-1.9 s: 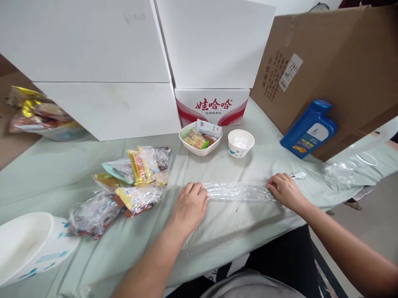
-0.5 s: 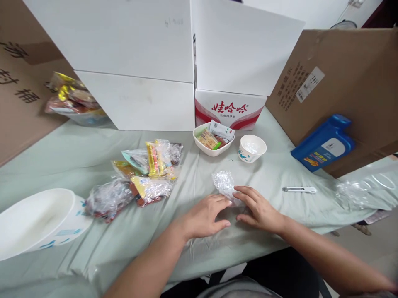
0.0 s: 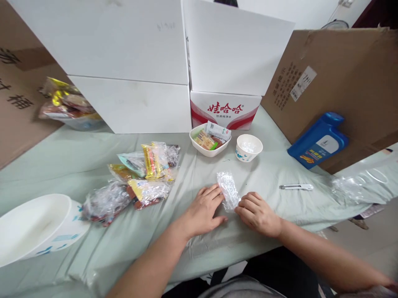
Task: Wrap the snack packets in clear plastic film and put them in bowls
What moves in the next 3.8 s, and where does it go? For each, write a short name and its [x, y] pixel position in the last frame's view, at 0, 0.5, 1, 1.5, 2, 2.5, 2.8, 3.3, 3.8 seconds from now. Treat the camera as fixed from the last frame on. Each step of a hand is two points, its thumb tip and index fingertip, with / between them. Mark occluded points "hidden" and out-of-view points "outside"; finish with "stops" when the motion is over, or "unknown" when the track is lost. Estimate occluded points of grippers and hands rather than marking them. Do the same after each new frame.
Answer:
clear plastic film sheet: [228, 191] [227, 193] [228, 188] [228, 186] [238, 159] hidden hidden hidden hidden
yellow snack stick packets: [152, 160] [152, 160] [152, 160] [152, 160] [152, 160] [152, 160] [152, 160] [176, 170] [229, 198]
clear plastic film sheet: [160, 156] [160, 156] [160, 156] [160, 156] [160, 156] [160, 156] [160, 156] [177, 167] [231, 198]
left hand: [225, 219]/[227, 200] [224, 217]/[228, 201] [224, 216]/[228, 182] [223, 213]/[228, 198] [212, 192]/[215, 190] [219, 202]/[219, 199] [220, 206]/[218, 201] [218, 199]/[221, 198] [224, 201]/[231, 197]
right hand: [240, 212]/[234, 213] [238, 212]/[232, 211] [231, 180]/[229, 181] [232, 186]/[227, 179] [244, 166]/[233, 162] [238, 141]/[242, 145] [186, 188]/[160, 156] [187, 161]/[184, 163] [236, 202]/[228, 183]

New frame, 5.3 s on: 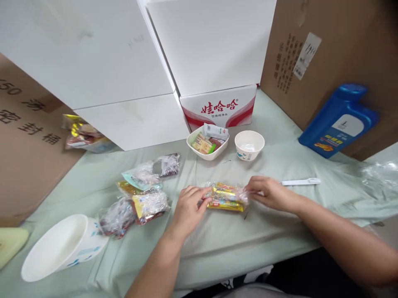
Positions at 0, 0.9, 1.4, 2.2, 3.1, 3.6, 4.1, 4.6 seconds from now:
yellow snack stick packets: [225, 198] [232, 185] [234, 184] [215, 137] stops
clear plastic film sheet: [229, 197] [246, 198] [245, 199] [232, 198] [236, 203] [233, 205] [233, 201] [226, 189]
left hand: [208, 196]/[212, 190] [216, 199]/[225, 192] [235, 198]/[238, 174] [210, 117]/[206, 123] [218, 211]/[220, 190] [206, 242]/[205, 240] [197, 213]/[192, 200] [195, 195]/[189, 180]
right hand: [248, 194]/[241, 193] [261, 200]/[261, 199] [256, 210]/[248, 180] [254, 212]/[247, 186] [249, 206]/[245, 176] [273, 225]/[263, 217] [272, 199]/[266, 200] [256, 175]/[253, 172]

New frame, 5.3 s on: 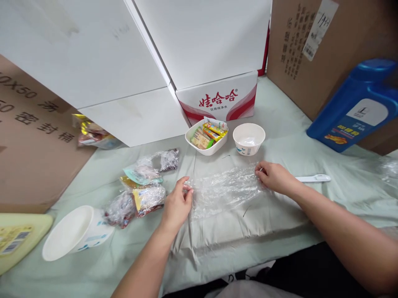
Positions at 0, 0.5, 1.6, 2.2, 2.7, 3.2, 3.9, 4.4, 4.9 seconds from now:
clear plastic film sheet: [225, 190] [231, 189] [225, 188] [224, 193] [225, 187] [223, 188] [219, 193] [216, 217] [216, 216]
left hand: [191, 191]/[188, 179] [207, 196]/[208, 187] [213, 222]/[211, 215] [186, 203]/[186, 204] [189, 193]/[191, 190] [219, 213]/[217, 189] [225, 217]/[225, 202] [224, 228]/[224, 228] [196, 207]/[194, 189]
right hand: [258, 172]/[256, 175] [258, 171]/[257, 173] [265, 206]/[257, 201] [272, 195]/[268, 200] [256, 174]/[256, 173] [234, 218]/[227, 186] [262, 202]/[262, 206] [248, 256]/[221, 208] [234, 224]/[221, 198]

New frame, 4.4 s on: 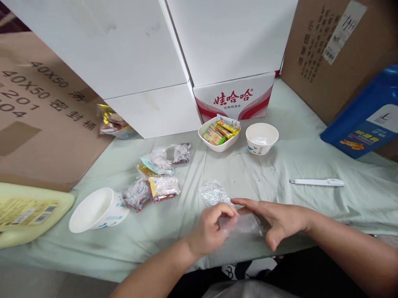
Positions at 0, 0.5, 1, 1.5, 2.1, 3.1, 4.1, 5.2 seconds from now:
clear plastic film sheet: [227, 209] [225, 209] [225, 209] [229, 212] [230, 196] [234, 196] [235, 196] [243, 136]
left hand: [234, 219]/[234, 219] [206, 199]/[205, 182] [205, 202]/[209, 192] [220, 211]/[224, 205] [221, 205]/[225, 189] [229, 223]/[231, 194] [231, 211]/[239, 204] [239, 142]/[245, 140]
right hand: [259, 246]/[231, 201] [243, 218]/[230, 193] [243, 205]/[234, 199] [242, 205]/[234, 199] [250, 203]/[235, 199] [239, 190]/[240, 189] [234, 220]/[230, 189] [269, 195]/[264, 185]

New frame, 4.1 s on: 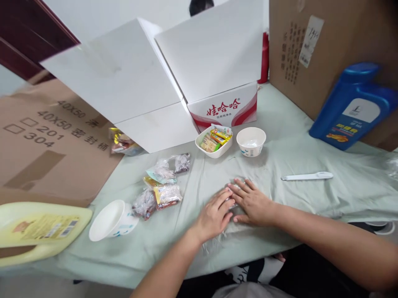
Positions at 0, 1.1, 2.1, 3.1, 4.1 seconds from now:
clear plastic film sheet: [231, 197] [233, 141] hidden hidden hidden
light teal snack packet: [162, 174] [162, 174] [162, 152] [235, 188] [231, 183]
clear plastic film sheet: [164, 171] [164, 171] [161, 151] [236, 186] [229, 182]
white utility knife: [307, 176] [307, 176] [283, 172] [301, 172] [293, 172]
left hand: [228, 211]/[234, 204] [231, 146]/[236, 144] [154, 152]/[155, 153] [228, 189]/[230, 186] [224, 201]/[228, 196]
right hand: [232, 219]/[228, 191] [263, 193]/[258, 184] [292, 170]/[286, 173] [267, 172]/[266, 168] [253, 185]/[245, 181]

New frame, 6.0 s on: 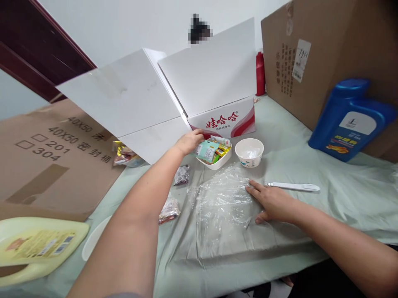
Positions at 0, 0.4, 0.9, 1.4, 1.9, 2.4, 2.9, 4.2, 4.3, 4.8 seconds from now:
clear plastic film sheet: [223, 199] [223, 200] [230, 206] [226, 207] [224, 207] [226, 204] [232, 207] [229, 203] stops
left hand: [203, 140]/[206, 140] [202, 144]/[207, 144] [219, 196]/[221, 197] [198, 251]/[201, 256] [195, 203]/[196, 203] [199, 198]/[200, 192] [229, 228]/[233, 207] [195, 230]/[199, 234] [193, 228]/[197, 232] [199, 201]/[198, 201]
right hand: [259, 221]/[247, 188] [259, 220]/[246, 191] [259, 218]/[246, 193] [268, 230]/[267, 235] [256, 194]/[252, 194] [253, 187]/[254, 186] [247, 187]/[249, 186] [275, 211]/[271, 217] [277, 210]/[274, 216] [266, 191]/[265, 193]

